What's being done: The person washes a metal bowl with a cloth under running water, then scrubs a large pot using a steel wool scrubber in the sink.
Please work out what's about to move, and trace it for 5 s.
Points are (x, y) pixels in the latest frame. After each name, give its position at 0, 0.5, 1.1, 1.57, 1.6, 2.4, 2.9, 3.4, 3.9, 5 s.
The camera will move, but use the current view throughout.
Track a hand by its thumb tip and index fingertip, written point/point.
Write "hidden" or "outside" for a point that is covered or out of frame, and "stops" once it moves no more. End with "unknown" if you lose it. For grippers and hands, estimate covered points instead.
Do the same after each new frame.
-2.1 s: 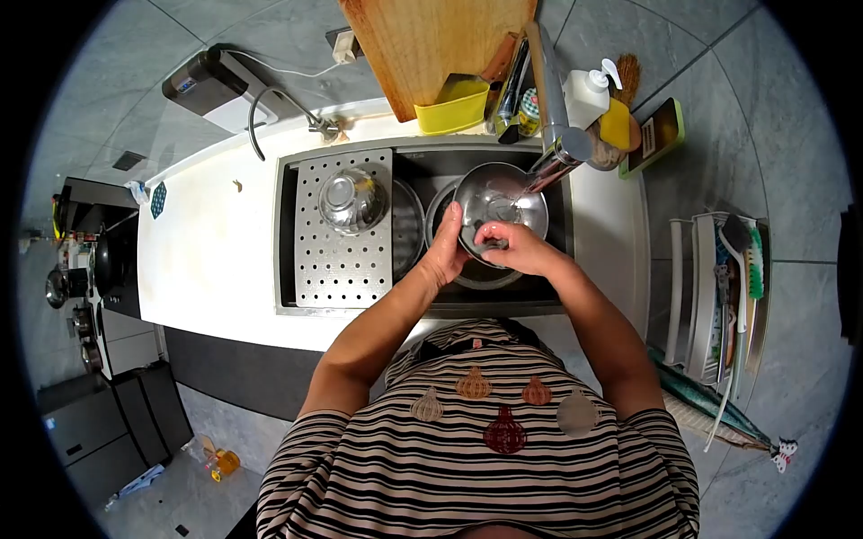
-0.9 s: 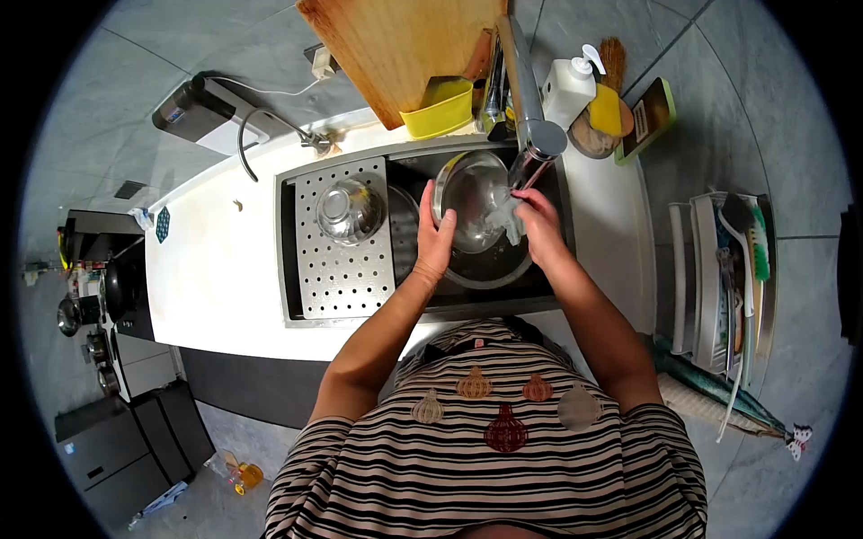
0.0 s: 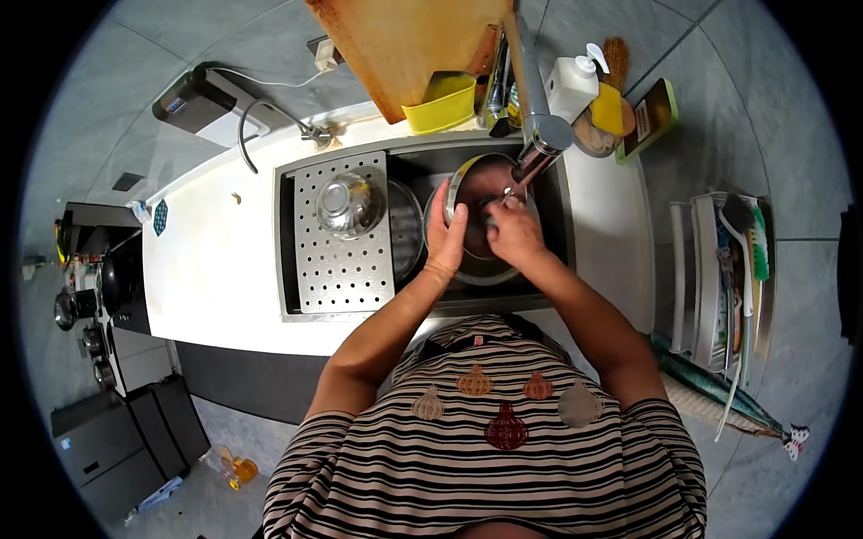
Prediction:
shiny steel bowl: (487, 205) (489, 206) (501, 214) (498, 211) (502, 212) (491, 200) (457, 196) (373, 216) (339, 206) (340, 206)
gray and purple dishcloth: (502, 201) (500, 180) (484, 177) (471, 208) (473, 204) (475, 231) (518, 217) (514, 246) (518, 257) (507, 143)
left hand: (466, 206)/(450, 182) (451, 200)/(454, 185) (455, 205)/(466, 199) (454, 203)/(460, 192) (455, 204)/(463, 194) (454, 199)/(451, 180) (461, 226)/(426, 183) (375, 255)/(337, 222) (337, 224)/(304, 199) (380, 262)/(379, 237)
right hand: (496, 228)/(492, 210) (508, 197)/(501, 178) (491, 197)/(488, 177) (468, 218)/(464, 197) (469, 211)/(465, 191) (467, 242)/(462, 228) (515, 218)/(521, 197) (511, 226)/(507, 217) (524, 216)/(516, 233) (475, 107)/(480, 115)

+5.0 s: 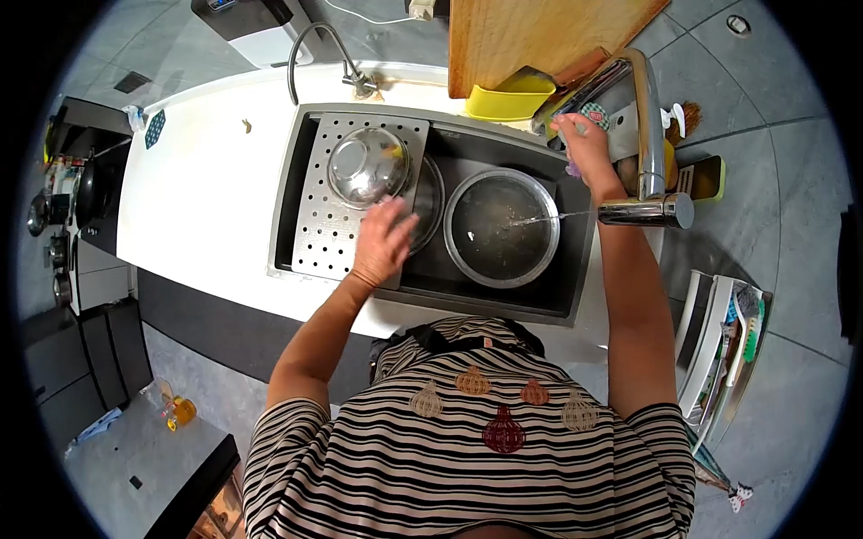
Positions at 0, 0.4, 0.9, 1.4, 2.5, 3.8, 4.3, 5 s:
gray and purple dishcloth: (573, 164) (515, 243) (504, 249) (520, 239) (517, 273) (773, 334) (743, 270) hidden
left hand: (405, 242)/(415, 217) (455, 268)/(453, 250) (508, 273)/(515, 261) (461, 272)/(462, 266) (496, 268)/(493, 265) (457, 277)/(462, 273) (440, 269)/(439, 266) (444, 282)/(432, 283)
right hand: (557, 118)/(554, 126) (530, 222)/(522, 216) (508, 242)/(507, 230) (521, 232)/(519, 240) (541, 298)/(552, 294) (776, 352)/(783, 343) (601, 295)/(600, 296) (516, 268)/(516, 247)

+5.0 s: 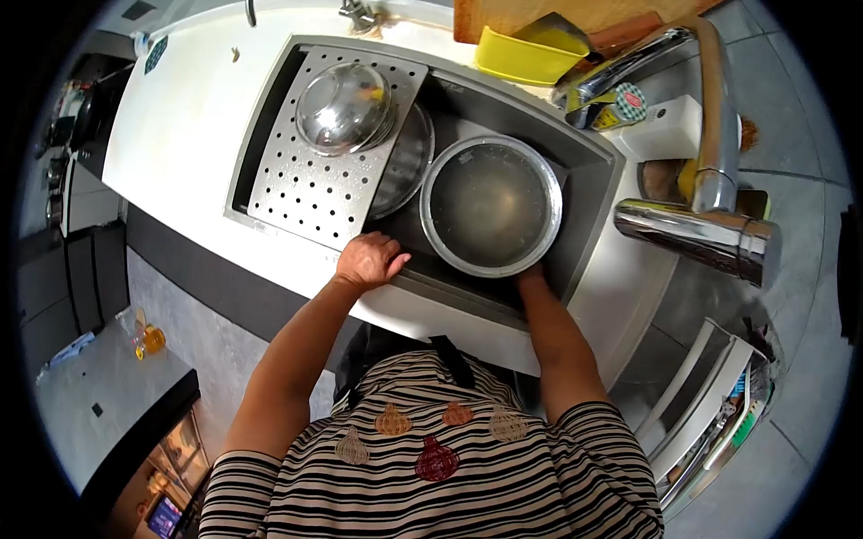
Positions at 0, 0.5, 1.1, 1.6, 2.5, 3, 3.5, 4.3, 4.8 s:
steel wool scrubber: hidden (514, 235) (416, 223) (476, 227) (458, 183) (500, 180) (541, 174) (491, 216) (436, 210)
left hand: (406, 256)/(393, 255) (400, 252)/(391, 253) (397, 250)/(388, 252) (404, 253)/(402, 246) (434, 217)/(426, 214) (437, 219)/(429, 228) (437, 218)/(427, 220) (411, 192)/(412, 196) (422, 194)/(430, 193)
right hand: (502, 255)/(507, 231) (508, 249)/(523, 224) (426, 233)/(427, 216) (472, 229)/(487, 215) (453, 190)/(466, 176) (488, 188)/(505, 177) (549, 177)/(539, 169) (492, 227)/(495, 205) (436, 221)/(437, 203)

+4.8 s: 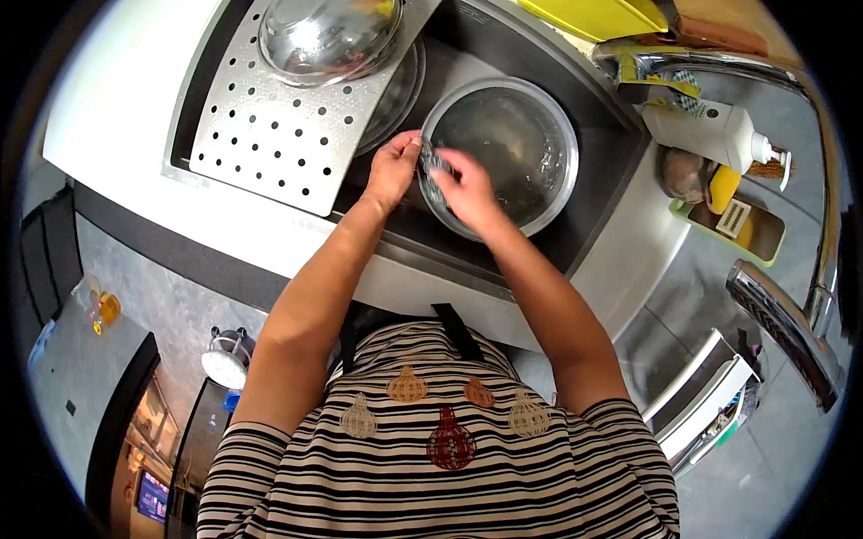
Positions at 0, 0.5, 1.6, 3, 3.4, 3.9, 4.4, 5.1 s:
steel wool scrubber: (434, 162) (453, 123) (522, 109) (455, 190) (539, 167) (445, 159) (518, 161) (479, 113)
right hand: (434, 175)/(436, 152) (470, 136)/(464, 116) (528, 129)/(521, 119) (464, 192)/(454, 178) (540, 186)/(539, 173) (441, 149)/(435, 146) (524, 164)/(523, 149) (480, 105)/(482, 102)

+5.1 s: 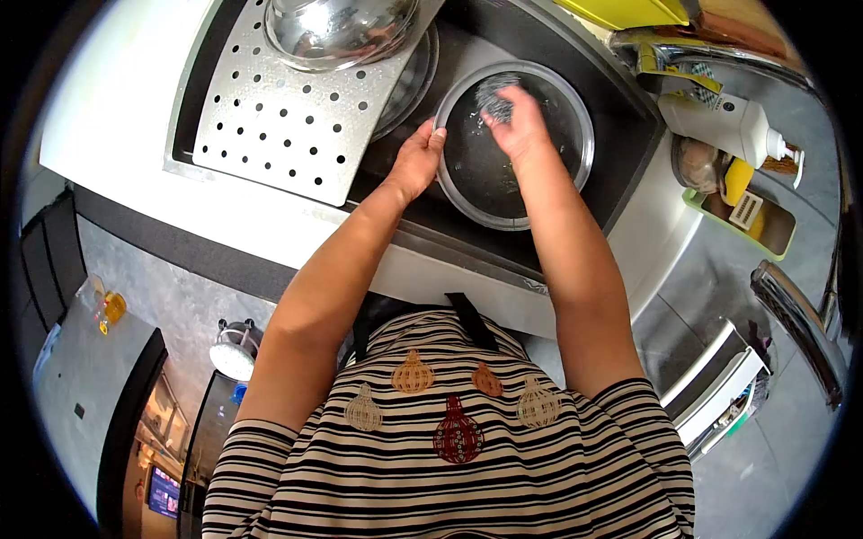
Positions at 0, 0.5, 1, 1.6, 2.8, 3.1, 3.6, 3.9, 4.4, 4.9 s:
large round steel pot: (514, 144) (515, 145) (513, 142) (516, 136) (517, 136) (518, 136) (517, 137) (517, 138) (516, 139) (528, 159)
steel wool scrubber: (496, 98) (473, 187) (523, 97) (496, 91) (477, 105) (523, 125) (533, 181) (571, 169) (577, 138) (588, 154)
left hand: (443, 130)/(447, 124) (442, 127)/(444, 120) (441, 130)/(442, 121) (448, 136)/(447, 125) (452, 136)/(447, 116) (452, 134)/(444, 114) (452, 136)/(444, 121) (449, 139)/(435, 135) (458, 167)/(446, 157) (463, 169)/(444, 158)
right hand: (498, 90)/(499, 87) (481, 200)/(474, 184) (532, 86)/(528, 84) (488, 99)/(494, 92) (468, 115)/(468, 99) (514, 133)/(514, 119) (529, 192)/(538, 173) (570, 177)/(580, 163) (572, 124)/(579, 117) (599, 143)/(611, 138)

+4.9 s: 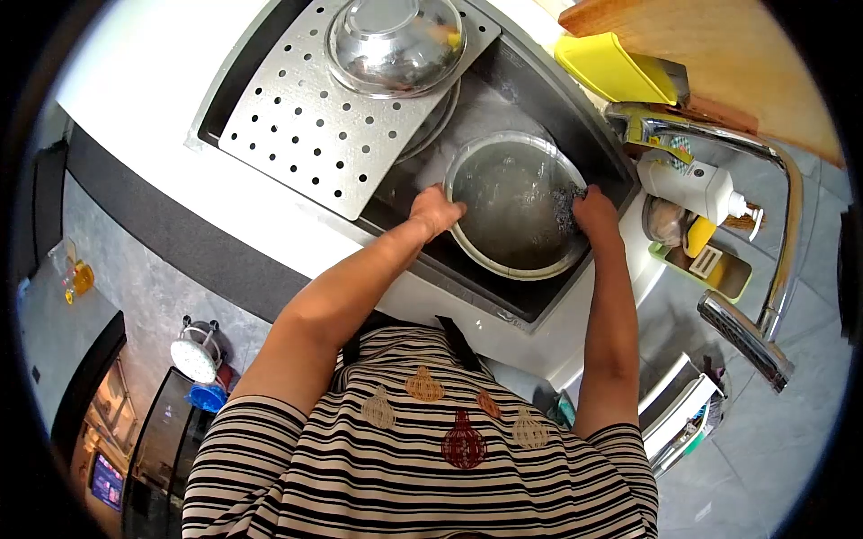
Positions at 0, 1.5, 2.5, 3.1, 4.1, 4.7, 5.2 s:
large round steel pot: (518, 205) (525, 212) (522, 182) (524, 190) (525, 188) (526, 184) (523, 180)
steel wool scrubber: (569, 206) (576, 199) (498, 174) (498, 174) (479, 208) (474, 186) (511, 182)
left hand: (461, 206)/(445, 194) (466, 222)/(463, 225) (463, 201)/(452, 201) (466, 204)/(463, 202) (471, 207)/(470, 206) (467, 206)/(465, 205) (472, 211)/(470, 211)
right hand: (581, 197)/(592, 194) (587, 196)/(597, 191) (660, 169)/(666, 158) (496, 199)/(503, 171) (474, 214)/(480, 205) (475, 199)/(474, 183) (672, 186)/(670, 169)

